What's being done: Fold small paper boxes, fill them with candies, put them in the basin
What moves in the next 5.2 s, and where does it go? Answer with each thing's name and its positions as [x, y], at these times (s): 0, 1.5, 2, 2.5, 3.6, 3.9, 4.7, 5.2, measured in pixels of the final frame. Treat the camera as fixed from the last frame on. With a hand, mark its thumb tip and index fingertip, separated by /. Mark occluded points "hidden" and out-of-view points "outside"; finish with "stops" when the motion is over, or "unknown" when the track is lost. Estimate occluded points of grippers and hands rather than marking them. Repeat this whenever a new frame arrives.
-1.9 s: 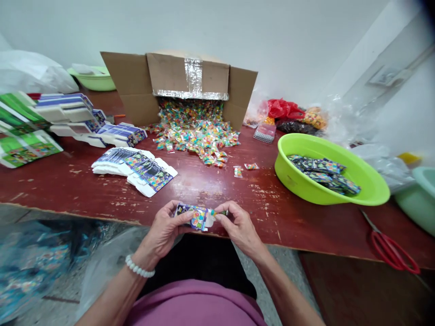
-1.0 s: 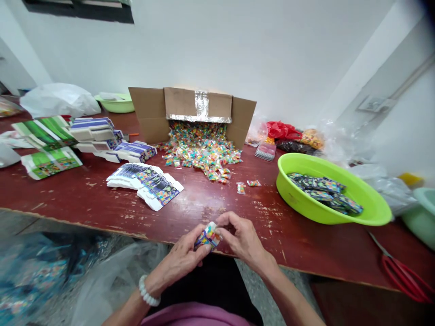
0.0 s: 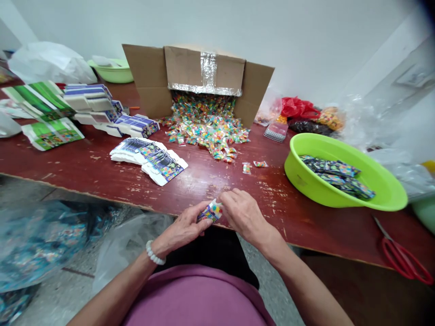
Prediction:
small colorful paper box: [209, 214] [200, 224] [200, 222] [200, 225] [338, 149] hidden hidden hidden
left hand: [214, 220]/[219, 207] [204, 197]/[215, 203] [207, 199]/[216, 202] [207, 203]/[214, 205] [170, 176]/[161, 170] [169, 177]/[159, 169] [168, 177]/[158, 169] [185, 185]/[178, 189]
right hand: [217, 211]/[219, 209] [209, 212]/[207, 213] [206, 209]/[207, 210] [207, 211]/[209, 212] [303, 164]/[358, 134] [268, 182]/[275, 168] [210, 205]/[206, 199] [208, 194]/[208, 184]

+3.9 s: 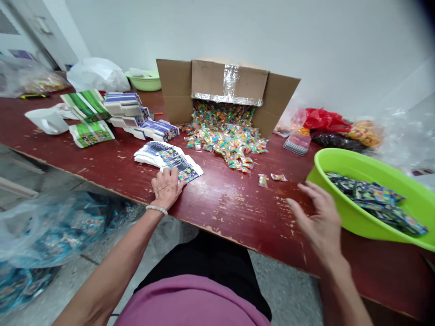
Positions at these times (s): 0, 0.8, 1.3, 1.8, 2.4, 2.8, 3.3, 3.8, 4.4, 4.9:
small colorful paper box: hidden hidden [205, 193] [221, 197] [215, 209] [215, 224] [217, 211] [218, 215] [214, 228] [213, 231]
left hand: [185, 181]/[177, 172] [184, 181]/[175, 172] [200, 192]/[193, 195] [215, 201]/[210, 202] [211, 196]/[211, 191] [224, 246]/[220, 238] [228, 224]/[225, 224] [220, 214]/[216, 194] [219, 212]/[218, 200] [216, 203]/[225, 206]
right hand: [290, 200]/[299, 185] [223, 216]/[220, 208] [222, 204]/[223, 193] [224, 201]/[226, 203] [226, 207]/[228, 207] [220, 231]/[214, 229] [227, 210]/[222, 216] [228, 205]/[225, 196] [227, 211]/[225, 212] [221, 215]/[222, 214]

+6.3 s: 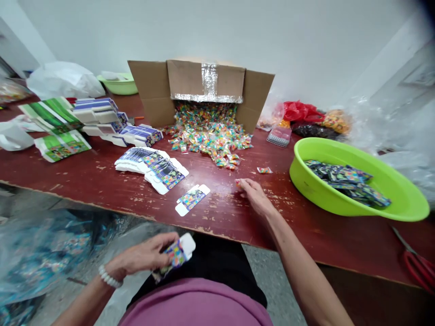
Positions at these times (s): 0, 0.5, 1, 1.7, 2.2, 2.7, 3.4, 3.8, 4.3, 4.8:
small colorful paper box: [175, 256] [204, 238] [204, 234] [201, 239] [199, 242] [201, 241] [199, 239] [199, 238] [196, 236] [217, 221]
small clear candy packet: [239, 183] [216, 221] [211, 221] hidden hidden hidden hidden hidden hidden hidden
left hand: [175, 264]/[182, 256] [210, 242]/[215, 232] [210, 232]/[214, 220] [204, 215]/[215, 223] [202, 215]/[213, 221] [199, 209]/[215, 214] [200, 209]/[214, 212] [202, 211]/[214, 217] [201, 214]/[207, 214] [199, 205]/[205, 202]
right hand: [239, 181]/[235, 185] [216, 211]/[219, 210] [218, 214]/[220, 209] [213, 221]/[210, 208] [206, 221]/[205, 221] [205, 222]/[207, 224] [206, 220]/[207, 225] [204, 223]/[207, 226] [192, 249]/[197, 223] [214, 235]/[217, 204]

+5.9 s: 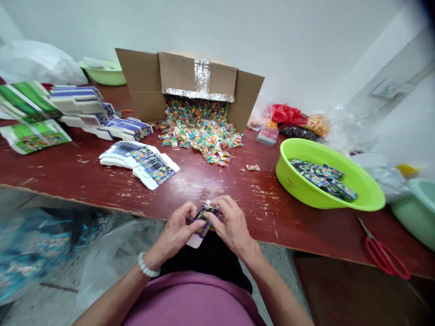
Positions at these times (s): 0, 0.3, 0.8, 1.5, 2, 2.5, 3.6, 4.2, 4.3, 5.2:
small colorful paper box: [203, 224] [202, 224] [202, 224] [201, 239] [197, 220] [200, 222] [172, 240] [163, 245] [164, 243] [160, 262]
left hand: [204, 221]/[192, 221] [205, 223]/[191, 222] [205, 224]/[190, 225] [216, 257]/[210, 251] [210, 234]/[205, 237] [201, 222]/[192, 203] [172, 210]/[188, 223] [165, 212]/[185, 219] [168, 211]/[186, 216] [153, 265]/[165, 249]
right hand: [207, 214]/[207, 209] [208, 214]/[209, 212] [211, 216]/[211, 214] [207, 244]/[209, 240] [206, 230]/[198, 217] [208, 213]/[208, 209] [184, 221]/[180, 221] [174, 223]/[171, 227] [173, 224]/[171, 226] [250, 171]/[248, 164]

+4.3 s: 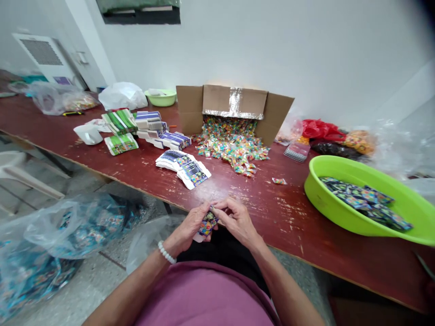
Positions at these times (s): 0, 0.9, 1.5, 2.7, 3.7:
small colorful paper box: [207, 224] [198, 243] [224, 204] [223, 202] [219, 202]
small clear candy packet: [279, 181] [278, 178] [230, 188] [230, 185] hidden
left hand: [211, 201]/[220, 210] [193, 243]/[201, 235] [229, 206]/[231, 205] [229, 195]/[231, 200] [223, 189]/[227, 196]
right hand: [215, 211]/[213, 212] [277, 182]/[276, 176] [231, 187]/[232, 187] [233, 188]/[230, 189] [224, 191]/[222, 192]

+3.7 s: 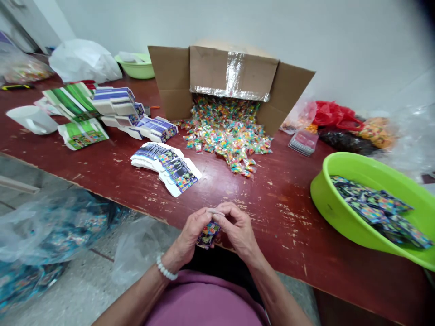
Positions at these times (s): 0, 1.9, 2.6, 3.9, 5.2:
small colorful paper box: [181, 180] [181, 180] [184, 180] [182, 209] [174, 228]
left hand: [214, 213]/[220, 219] [182, 188]/[176, 180] [182, 189]/[174, 180] [196, 207]/[183, 188] [177, 202]/[193, 222]
right hand: [215, 216]/[214, 215] [284, 195]/[301, 176] [196, 177]/[200, 176] [198, 199]/[204, 183] [187, 207]/[189, 207]

